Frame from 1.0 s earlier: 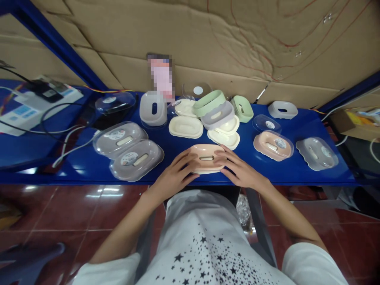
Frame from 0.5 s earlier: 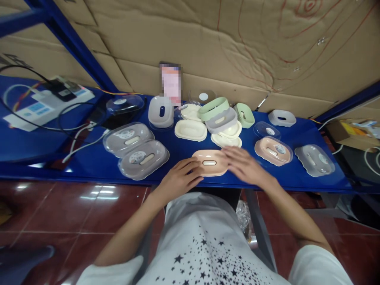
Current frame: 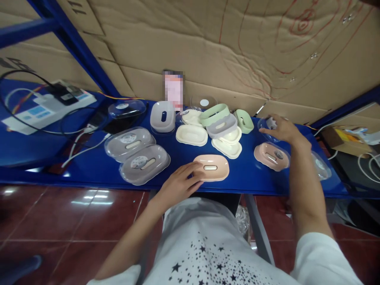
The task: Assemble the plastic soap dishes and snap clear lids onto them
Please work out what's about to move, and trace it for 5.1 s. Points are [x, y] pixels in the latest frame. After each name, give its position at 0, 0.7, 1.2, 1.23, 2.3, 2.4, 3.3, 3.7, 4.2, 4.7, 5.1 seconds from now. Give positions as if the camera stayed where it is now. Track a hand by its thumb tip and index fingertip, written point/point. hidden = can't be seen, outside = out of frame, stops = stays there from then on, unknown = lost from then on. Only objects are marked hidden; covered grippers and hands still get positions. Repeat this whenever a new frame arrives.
peach soap dish: [211, 168] [209, 165] [212, 166] [212, 165] [218, 163] [218, 163] [245, 171] [265, 150] stops
clear lid with sticker: [245, 148] [212, 164] [213, 164] [213, 163] [219, 162] [220, 161] [247, 169] [266, 148] stops
peach soap dish with clear lid: [272, 156] [272, 156] [272, 156] [272, 156] [272, 156] [272, 156] [272, 156] [285, 145] stops
cream drain tray: [232, 135] [232, 135] [232, 135] [232, 135] [232, 135] [232, 135] [232, 135] [232, 135] [234, 155] [237, 154] [199, 174]
cream drain tray: [227, 147] [227, 147] [227, 147] [227, 147] [227, 147] [227, 147] [227, 147] [227, 147] [227, 163] [228, 166] [229, 163]
gray slotted soap dish: [222, 126] [222, 126] [222, 126] [222, 126] [222, 126] [222, 126] [222, 126] [222, 126] [226, 145] [219, 136] [214, 147]
left hand: [200, 181]/[206, 176] [198, 181]/[204, 167] [201, 180]/[207, 168] [201, 180]/[207, 168] [206, 176]/[214, 163] [207, 176]/[214, 161] [207, 178]/[211, 159] [207, 176]/[212, 168] [207, 176]/[214, 164] [214, 155]/[218, 146] [194, 188]/[197, 185]

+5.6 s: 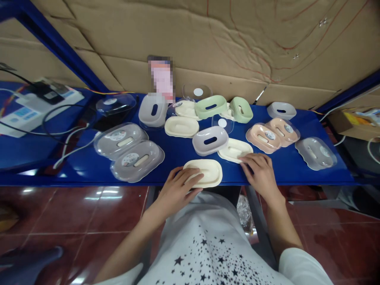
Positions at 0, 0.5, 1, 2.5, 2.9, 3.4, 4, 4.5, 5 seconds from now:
cream drain tray: [202, 173] [197, 169] [198, 166] hidden hidden hidden hidden hidden hidden
gray slotted soap dish: [210, 140] [207, 142] [198, 165] [200, 163] [201, 163] [201, 162] [220, 135] [221, 130] [221, 130]
clear lid with sticker: [223, 123] [223, 123] [223, 123] [201, 161] [201, 161] [201, 160] [221, 132] [223, 128] [223, 128]
cream drain tray: [182, 127] [182, 127] [182, 127] [182, 127] [182, 127] [182, 127] [189, 151] [190, 167] [191, 162]
green slotted soap dish: [211, 107] [211, 107] [211, 107] [211, 107] [211, 107] [211, 107] [211, 107] [208, 104] [188, 156]
left hand: [199, 186]/[202, 176] [196, 181]/[190, 161] [190, 182]/[196, 167] [195, 179]/[199, 168] [192, 181]/[200, 173] [194, 176]/[201, 167] [195, 162]/[202, 156] [191, 180]/[193, 171] [190, 173]/[189, 155]
right hand: [243, 164]/[239, 159] [212, 157]/[206, 152] [214, 169]/[203, 161] [215, 175]/[202, 163] [215, 175]/[203, 165] [216, 174]/[205, 162] [224, 143]/[219, 127] [209, 109]/[209, 108] [190, 174]/[186, 166]

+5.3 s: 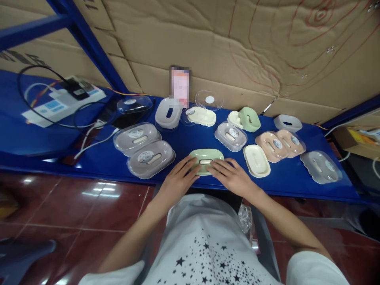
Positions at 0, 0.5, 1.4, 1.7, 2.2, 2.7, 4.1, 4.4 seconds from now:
cream drain tray: [256, 161] [256, 161] [256, 161] [256, 161] [256, 161] [256, 161] [224, 174] [224, 172]
green slotted soap dish: [206, 161] [206, 163] [207, 163] [210, 164] [212, 163] [233, 159] [218, 139] [218, 139]
clear lid with sticker: [191, 114] [192, 118] [206, 159] [209, 161] [212, 160] [235, 155] [218, 135] [218, 135]
cream drain tray: [202, 116] [209, 116] [200, 141] [200, 141] [200, 141] [201, 161] [199, 150] [199, 150]
left hand: [197, 178]/[203, 168] [197, 177]/[202, 168] [197, 176]/[203, 160] [200, 178]/[207, 163] [204, 175]/[211, 160] [198, 175]/[202, 170] [208, 184]/[211, 181] [206, 183]/[213, 173]
right hand: [218, 176]/[205, 172] [192, 125]/[185, 110] [216, 174]/[208, 160] [218, 179]/[213, 163] [224, 178]/[219, 162] [231, 174]/[237, 157] [251, 122]/[254, 123] [261, 133]/[257, 127]

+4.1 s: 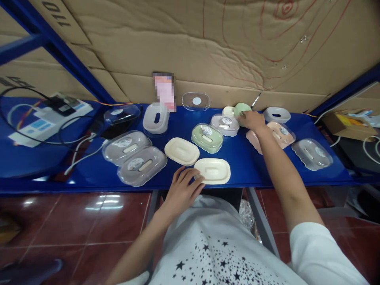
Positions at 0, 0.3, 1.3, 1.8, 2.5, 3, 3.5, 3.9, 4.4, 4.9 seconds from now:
cream drain tray: [182, 151] [182, 151] [182, 151] [182, 151] [182, 151] [182, 151] [182, 151] [182, 151] [203, 171] [205, 167]
green slotted soap dish: [242, 111] [240, 114] [214, 165] [214, 165] [221, 165] [217, 168] [215, 167] [215, 167] [236, 153] [231, 147]
clear lid with sticker: [196, 101] [196, 101] [196, 101] [199, 101] [223, 154] [217, 163] [216, 165] [216, 164] [238, 150] [232, 143]
left hand: [201, 183]/[204, 180] [199, 182]/[204, 172] [204, 183]/[212, 173] [201, 109]/[201, 92] [214, 157]/[218, 158] [216, 182]/[218, 167] [211, 182]/[216, 173] [209, 178]/[214, 168] [207, 192]/[216, 183] [171, 140]/[165, 124]
right hand: [239, 117]/[243, 117] [248, 126]/[244, 121] [224, 181]/[217, 173] [225, 179]/[219, 168] [227, 178]/[239, 159] [225, 179]/[224, 160] [224, 183]/[223, 165] [222, 181]/[217, 167] [241, 168]/[241, 153] [214, 182]/[207, 175]

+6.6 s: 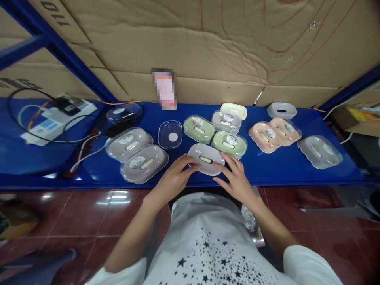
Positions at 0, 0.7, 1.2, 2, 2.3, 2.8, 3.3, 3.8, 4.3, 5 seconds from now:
gray slotted soap dish: [205, 159] [205, 158] [206, 158] [202, 139] stops
clear lid with sticker: [170, 135] [170, 135] [170, 135] [210, 169] [214, 153] [187, 165] [190, 171] [191, 137] [187, 139] [163, 132]
cream drain tray: [234, 110] [234, 110] [234, 110] [234, 108] [254, 113] [222, 176] [207, 166] stops
gray slotted soap dish: [282, 110] [282, 110] [282, 110] [282, 110] [282, 110] [282, 110] [282, 110] [280, 110] [271, 103] [208, 161]
left hand: [189, 172]/[203, 168] [195, 171]/[202, 163] [193, 165]/[199, 158] [191, 182]/[205, 178] [202, 171]/[214, 166] [168, 172]/[172, 160] [173, 168]/[178, 161] [178, 139]/[182, 128] [178, 141]/[176, 131] [147, 138]/[144, 132]
right hand: [216, 177]/[212, 163] [220, 171]/[214, 163] [214, 173]/[211, 163] [245, 115]/[244, 114] [260, 136]/[257, 129] [238, 191]/[232, 187] [219, 180]/[213, 165] [275, 114]/[277, 110] [264, 95]/[275, 100] [187, 173]/[198, 154]

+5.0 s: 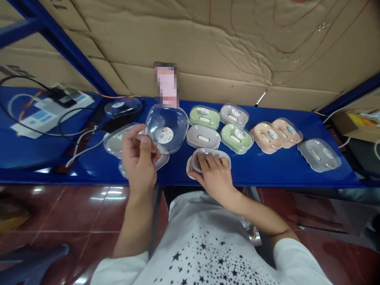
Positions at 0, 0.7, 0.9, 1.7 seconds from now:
clear lid with sticker: [166, 130] [174, 133] [176, 134] [204, 165]
gray slotted soap dish: [211, 161] [203, 164] [203, 164] [204, 169]
left hand: [150, 135]/[147, 129] [160, 136]/[158, 130] [162, 137]/[160, 132] [195, 157]/[200, 152]
right hand: [188, 172]/[199, 153] [189, 183]/[191, 162] [194, 181]/[191, 166] [217, 178]/[216, 159]

